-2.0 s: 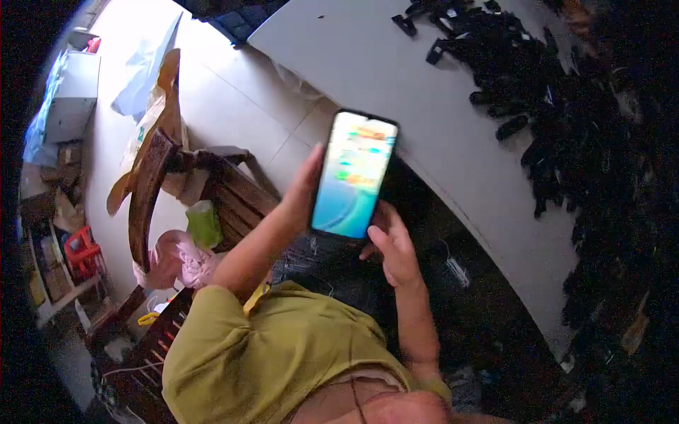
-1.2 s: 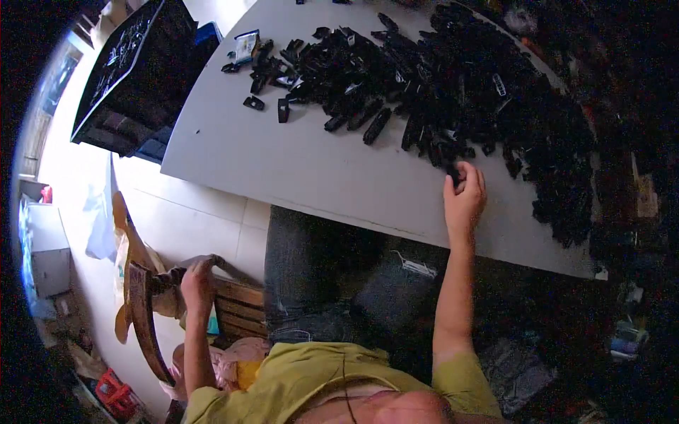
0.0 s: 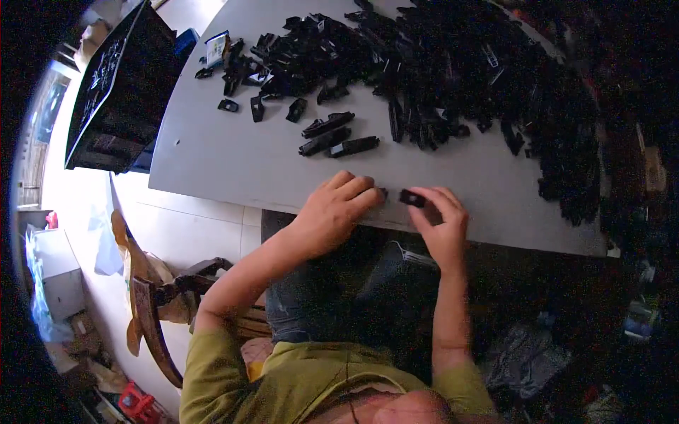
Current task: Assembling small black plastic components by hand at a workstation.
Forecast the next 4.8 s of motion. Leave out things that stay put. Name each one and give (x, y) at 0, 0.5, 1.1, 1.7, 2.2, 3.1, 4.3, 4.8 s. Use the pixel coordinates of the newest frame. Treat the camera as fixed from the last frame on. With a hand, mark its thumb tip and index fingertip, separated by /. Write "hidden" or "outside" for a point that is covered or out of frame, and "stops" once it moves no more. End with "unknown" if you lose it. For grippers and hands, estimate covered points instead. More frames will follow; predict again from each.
long black plastic body: (377, 194) (362, 207) (370, 214) (370, 214) (370, 214) hidden hidden hidden
long black plastic body: (355, 146) (355, 146) (355, 146) (369, 185) (380, 199) (380, 214) stops
long black plastic body: (325, 142) (325, 142) (325, 142) (325, 142) (325, 142) (377, 173) (382, 199) (382, 199)
long black plastic body: (328, 124) (328, 124) (328, 124) (328, 124) (328, 124) (328, 124) (364, 151) (379, 170)
small black plastic cap: (413, 198) (395, 219) hidden hidden hidden hidden hidden hidden
small black plastic cap: hidden hidden (425, 142) (407, 192) hidden hidden hidden hidden
small black plastic cap: hidden hidden hidden hidden hidden hidden (434, 156) (421, 181)
left hand: (363, 210)/(374, 192) (357, 219)/(355, 200) (363, 201)/(368, 175) (367, 195)/(372, 177) (366, 201)/(370, 187) (368, 185)/(375, 165) (357, 159)/(366, 144) (367, 176)/(369, 159)
right hand: (412, 206)/(421, 190) (385, 221)/(384, 201) (421, 139)/(430, 127) (401, 193)/(399, 172) (396, 183)/(397, 165) (405, 181)/(408, 163) (427, 164)/(433, 145) (409, 185)/(411, 166)

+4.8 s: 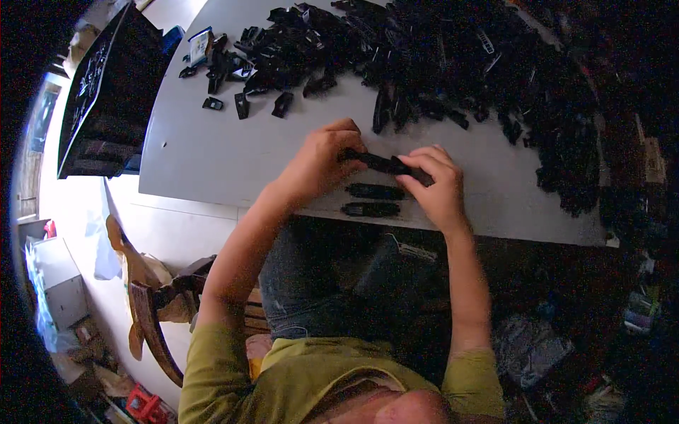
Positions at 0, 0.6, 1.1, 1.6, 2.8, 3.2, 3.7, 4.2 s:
long black plastic body: hidden hidden hidden (387, 121) (385, 163) (385, 163) (385, 163) hidden
long black plastic body: hidden hidden hidden hidden (382, 118) (372, 129) (375, 141) (387, 154)
small black plastic cap: hidden hidden hidden hidden (415, 127) (417, 134) (416, 149) hidden
left hand: (358, 167)/(359, 150) (365, 172)/(366, 156) (368, 173)/(369, 155) (363, 121)/(373, 109) (382, 121)/(391, 106) (360, 136)/(366, 119) (370, 149)/(375, 133) (374, 119)/(378, 104)
right hand: (402, 176)/(404, 156) (406, 179)/(407, 160) (397, 174)/(398, 155) (449, 132)/(459, 120) (417, 127)/(417, 109) (416, 142)/(417, 126) (407, 151)/(413, 136) (412, 132)/(411, 113)

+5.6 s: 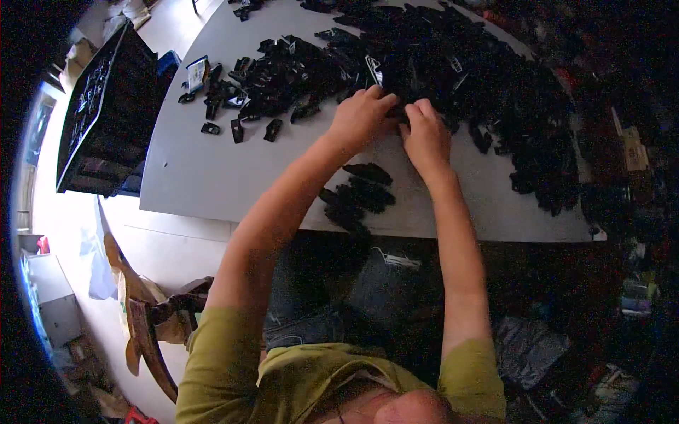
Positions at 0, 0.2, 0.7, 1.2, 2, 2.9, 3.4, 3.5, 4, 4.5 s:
long black plastic body: hidden (374, 105) (370, 144) (369, 151) hidden hidden hidden hidden hidden hidden
long black plastic body: hidden hidden hidden hidden hidden (346, 111) (348, 175) (359, 174) (345, 183) (361, 197)
small black plastic cap: hidden (421, 125) (421, 163) (404, 162) hidden hidden hidden hidden hidden hidden
small black plastic cap: hidden hidden hidden hidden (413, 159) (426, 179) (419, 186) (426, 187) (375, 191) (394, 205)
left hand: (388, 117)/(389, 101) (366, 115)/(365, 107) (358, 136)/(358, 121) (360, 155)/(364, 142) (361, 159)/(363, 139) (346, 118)/(353, 101) (342, 184)/(347, 159) (343, 185)/(347, 163) (336, 191)/(344, 179) (354, 201)/(361, 187)
right hand: (405, 122)/(409, 108) (415, 125)/(417, 110) (411, 161)/(420, 150) (398, 165)/(403, 150) (377, 215)/(377, 197) (422, 174)/(420, 170) (411, 185)/(420, 168) (408, 189)/(416, 170) (364, 197)/(370, 182) (382, 210)/(388, 194)

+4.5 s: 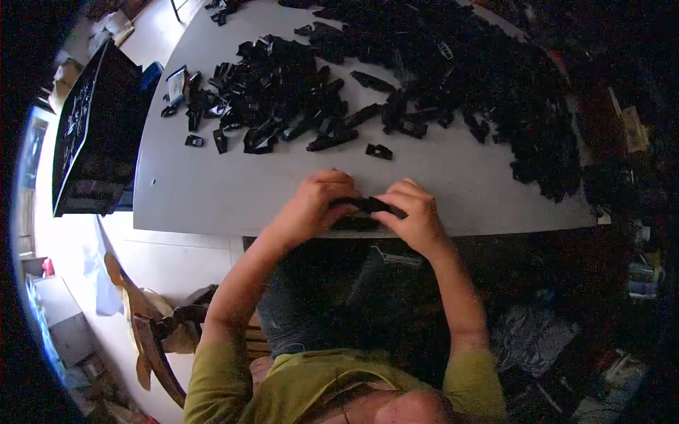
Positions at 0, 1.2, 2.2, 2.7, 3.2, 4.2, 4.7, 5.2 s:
long black plastic body: hidden (354, 177) (359, 208) stops
long black plastic body: hidden hidden (353, 162) (352, 173) (382, 202) stops
long black plastic body: hidden hidden hidden (346, 112) (348, 112) (372, 173) (389, 188) (389, 188)
long black plastic body: hidden hidden hidden hidden hidden hidden (377, 134) (374, 148)
small black plastic cap: (379, 152) (381, 174) hidden hidden hidden hidden hidden hidden
small black plastic cap: hidden hidden (421, 130) (389, 169) hidden hidden hidden hidden
small black plastic cap: hidden hidden hidden (430, 138) (429, 142) (400, 177) hidden hidden
small black plastic cap: hidden hidden hidden hidden hidden hidden (443, 135) (458, 149)
left hand: (348, 207)/(354, 192) (343, 184)/(346, 168) (341, 154)/(340, 143) (344, 178)/(346, 162) (353, 148)/(346, 132) (359, 175)/(365, 164) (372, 134)/(382, 122) (363, 153)/(366, 137)
right hand: (378, 214)/(383, 197) (375, 172)/(372, 152) (414, 133)/(422, 120) (385, 175)/(383, 157) (406, 150)/(415, 137) (394, 171)/(393, 158) (438, 134)/(441, 119) (449, 140)/(445, 131)

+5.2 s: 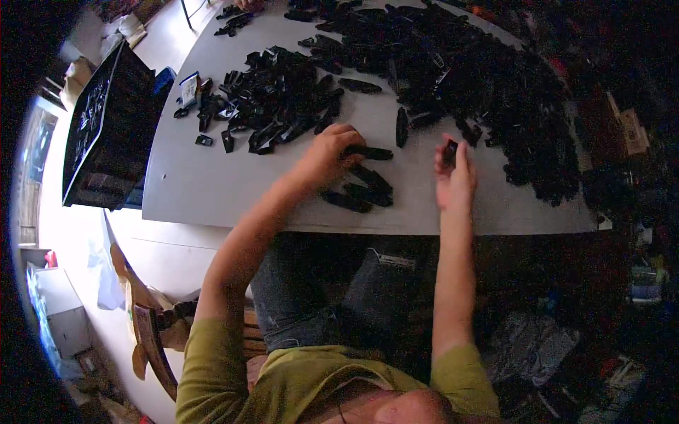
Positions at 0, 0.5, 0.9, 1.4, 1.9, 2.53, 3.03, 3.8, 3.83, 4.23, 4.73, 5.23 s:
long black plastic body: (368, 153) (370, 155) (371, 158) (373, 163) (364, 169) hidden hidden hidden hidden hidden hidden hidden
small black plastic cap: (450, 153) (396, 150) (399, 157) (403, 166) (392, 172) hidden hidden hidden hidden hidden hidden hidden
bunch of black plastic parts: hidden hidden hidden hidden hidden hidden (449, 122) (452, 119) (452, 119) (424, 132) (381, 146) (381, 146)
left hand: (358, 158)/(361, 142) (255, 35)/(311, 1) (334, 83)/(332, 24) (354, 171)/(360, 149) (355, 174)/(359, 162) (346, 189)/(348, 175) (331, 176)/(336, 155) (457, 148)/(458, 113) (457, 149)/(456, 115) (418, 168)/(417, 133) (335, 147)/(344, 111) (345, 188)/(358, 171)
right hand: (441, 144)/(437, 136) (397, 157)/(400, 141) (391, 167)/(397, 152) (399, 169)/(397, 153) (389, 173)/(382, 155) (374, 193)/(371, 170) (506, 157)/(525, 145) (465, 134)/(482, 120) (464, 134)/(480, 120) (429, 150)/(443, 128) (419, 133)/(424, 118) (409, 199)/(408, 190)

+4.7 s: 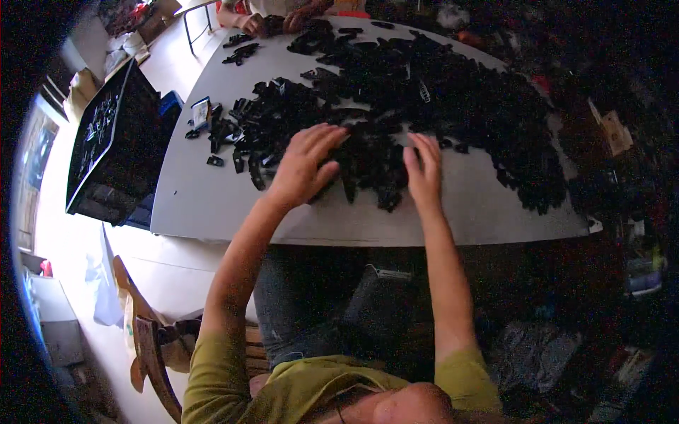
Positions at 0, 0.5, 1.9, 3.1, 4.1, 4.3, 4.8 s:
long black plastic body: hidden hidden (309, 216) (313, 221) (354, 232) (358, 234) (362, 245)
small black plastic cap: hidden hidden hidden (432, 198) (384, 233) (393, 238) hidden
left hand: (331, 164)/(339, 133) (340, 202)/(352, 187) (342, 246)/(349, 231) (327, 239)/(313, 215) (342, 240)/(349, 223) (342, 241)/(348, 226) (346, 250)/(353, 236)
right hand: (404, 151)/(409, 138) (399, 212)/(397, 204) (378, 234)/(378, 219) (424, 197)/(433, 189) (378, 236)/(377, 219) (382, 243)/(381, 224) (368, 224)/(374, 205)

